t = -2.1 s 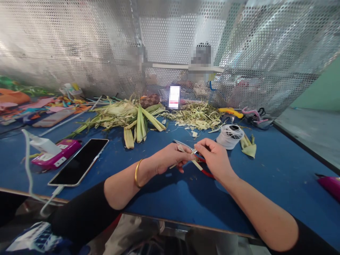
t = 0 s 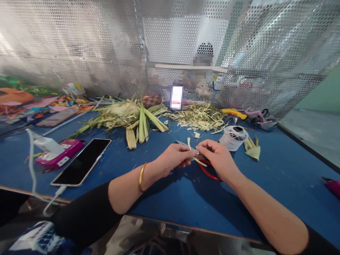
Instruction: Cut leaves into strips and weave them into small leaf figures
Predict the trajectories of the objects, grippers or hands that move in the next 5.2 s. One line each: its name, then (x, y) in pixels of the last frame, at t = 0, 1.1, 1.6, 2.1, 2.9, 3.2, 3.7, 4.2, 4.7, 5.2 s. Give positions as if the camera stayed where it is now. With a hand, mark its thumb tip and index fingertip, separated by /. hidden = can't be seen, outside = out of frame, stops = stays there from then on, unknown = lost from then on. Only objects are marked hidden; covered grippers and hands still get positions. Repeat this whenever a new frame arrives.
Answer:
small woven leaf figure: (193, 154) (190, 142) (189, 143) (188, 144) (189, 146) (190, 150) (188, 153) (194, 165) (191, 158) (190, 149)
left hand: (200, 152)/(192, 161) (199, 146)/(195, 143) (194, 146)/(192, 143) (191, 142)/(190, 145) (191, 146)/(194, 146) (196, 152)/(198, 147) (196, 151)/(196, 153) (203, 161)/(200, 166) (196, 151)/(195, 155) (193, 141)/(193, 150)
right hand: (196, 147)/(198, 151) (189, 153)/(192, 162) (189, 157)/(191, 166) (193, 148)/(193, 153) (192, 156)/(190, 158) (199, 148)/(195, 151) (199, 148)/(199, 155) (194, 150)/(196, 156) (197, 149)/(197, 155) (204, 141)/(198, 141)

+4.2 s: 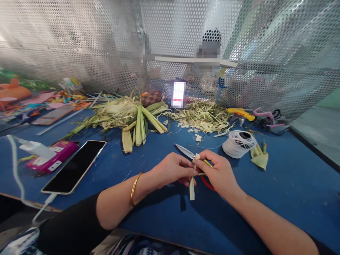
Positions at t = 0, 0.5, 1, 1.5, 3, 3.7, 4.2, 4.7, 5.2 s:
small woven leaf figure: (193, 176) (190, 166) (190, 156) (191, 159) (173, 160) stops
wide corn husk leaf: (260, 161) (260, 161) (260, 161) (260, 161) (286, 152) (226, 124) (200, 117) (200, 128) (209, 129)
left hand: (202, 174)/(199, 179) (196, 162)/(194, 164) (192, 150)/(192, 159) (199, 160)/(198, 160) (191, 149)/(186, 137) (209, 127)/(217, 117) (207, 120)/(200, 120) (206, 124)/(197, 123) (210, 147)/(205, 148)
right hand: (193, 159)/(196, 166) (197, 158)/(197, 164) (205, 150)/(198, 148) (194, 162)/(194, 172) (293, 136)/(285, 135) (214, 117)/(214, 116) (205, 111)/(200, 113) (205, 116)/(203, 115) (218, 110)/(216, 111)

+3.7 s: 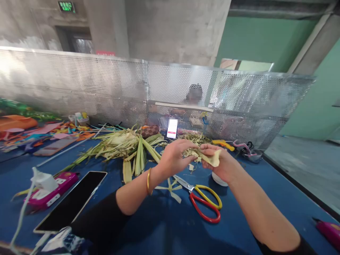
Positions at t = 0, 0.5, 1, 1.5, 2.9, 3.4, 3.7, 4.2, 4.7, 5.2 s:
wide corn husk leaf: (208, 157) (190, 151) (192, 159) (198, 159) (187, 162) (195, 166) stops
left hand: (198, 159)/(202, 151) (196, 154)/(191, 153) (196, 156)/(189, 155) (201, 174)/(197, 176) (194, 150)/(196, 154) (195, 152)/(194, 157) (195, 152)/(195, 157) (196, 153)/(193, 160) (195, 154)/(192, 161) (194, 150)/(193, 157)
right hand: (200, 152)/(201, 150) (194, 147)/(191, 148) (195, 150)/(193, 149) (203, 146)/(202, 146) (194, 151)/(192, 147) (195, 153)/(195, 154) (195, 152)/(196, 154) (195, 155)/(195, 156) (195, 156)/(196, 158) (195, 152)/(195, 154)

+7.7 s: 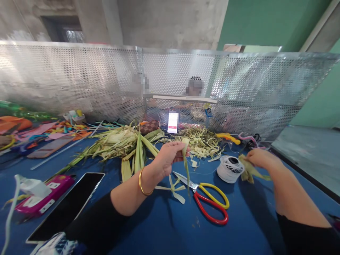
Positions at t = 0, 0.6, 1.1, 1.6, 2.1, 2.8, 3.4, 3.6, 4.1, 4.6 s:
red and yellow scissors: (203, 196) (203, 196) (203, 196) (199, 193) (213, 171) (214, 178) (218, 173) (218, 178) (220, 180) (225, 176)
wide corn husk leaf: (250, 169) (254, 176) stops
narrow corn husk strip: (185, 156) (189, 146) (178, 153) (182, 142) (184, 145) (190, 151) (192, 163) (200, 160) (203, 169) (201, 165)
left hand: (186, 144)/(188, 147) (193, 144)/(192, 143) (182, 141)/(183, 145) (185, 145)/(184, 149) (185, 145)/(184, 150) (192, 151)/(192, 156) (200, 157)/(201, 159) (204, 163)/(204, 158) (207, 170)/(204, 164) (196, 160)/(195, 153)
right hand: (245, 138)/(254, 148) (192, 151)/(195, 157) (186, 161)/(186, 165) (215, 201)/(198, 184) (208, 180)/(206, 164) (204, 180)/(201, 168) (208, 178)/(209, 164) (207, 182)/(209, 167) (203, 179)/(209, 168) (211, 171)/(214, 165)

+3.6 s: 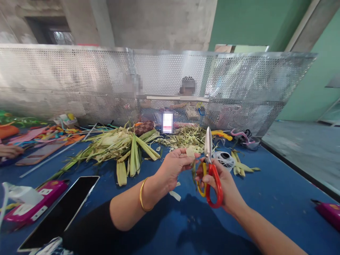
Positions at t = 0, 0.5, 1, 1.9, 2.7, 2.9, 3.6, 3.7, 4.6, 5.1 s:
red and yellow scissors: (209, 172) (211, 174) (216, 170) (210, 174) (215, 168) (208, 174) (207, 176) (208, 178) (202, 234) (202, 234)
narrow corn husk strip: (192, 157) (195, 165) (194, 162) (194, 172) (180, 151) (180, 150) (184, 155) (184, 155) (179, 175) (178, 166)
left hand: (197, 159)/(196, 155) (199, 166)/(197, 160) (189, 157)/(188, 150) (191, 174)/(194, 179) (182, 146)/(183, 156) (180, 146)/(182, 155) (184, 153)/(182, 163) (184, 154)/(185, 160) (174, 182)/(177, 180) (175, 160)/(173, 168)
right hand: (199, 177)/(202, 163) (195, 175)/(202, 164) (203, 166)/(207, 161) (199, 177)/(198, 166) (203, 167)/(203, 160) (198, 175)/(198, 166) (195, 173)/(196, 175) (196, 175)/(200, 175) (180, 181)/(181, 178) (187, 171)/(186, 173)

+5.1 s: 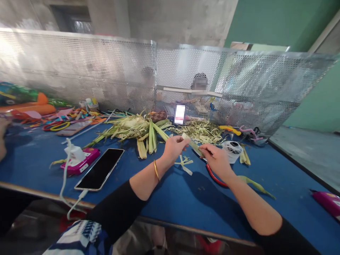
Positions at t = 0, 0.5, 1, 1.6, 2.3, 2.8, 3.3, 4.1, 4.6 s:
wide corn husk leaf: (254, 185) (254, 185) (254, 185) (254, 185) (254, 185) (246, 181) (244, 151) stops
narrow corn husk strip: (192, 145) (193, 147) (192, 147) (192, 147) (188, 139) (187, 136) (188, 138) (197, 143) (201, 141)
left hand: (190, 140)/(188, 146) (193, 145)/(192, 150) (189, 144)/(189, 151) (189, 143)/(189, 149) (191, 143)/(190, 148) (192, 142)/(189, 148) (194, 143)/(190, 149) (201, 146)/(200, 152) (203, 150)/(199, 152)
right hand: (200, 149)/(198, 152) (199, 150)/(197, 147) (198, 152)/(195, 148) (197, 152)/(195, 150) (209, 155)/(206, 151) (249, 178)/(248, 183) (245, 134)/(244, 134) (209, 155)/(201, 156) (205, 152)/(203, 155)

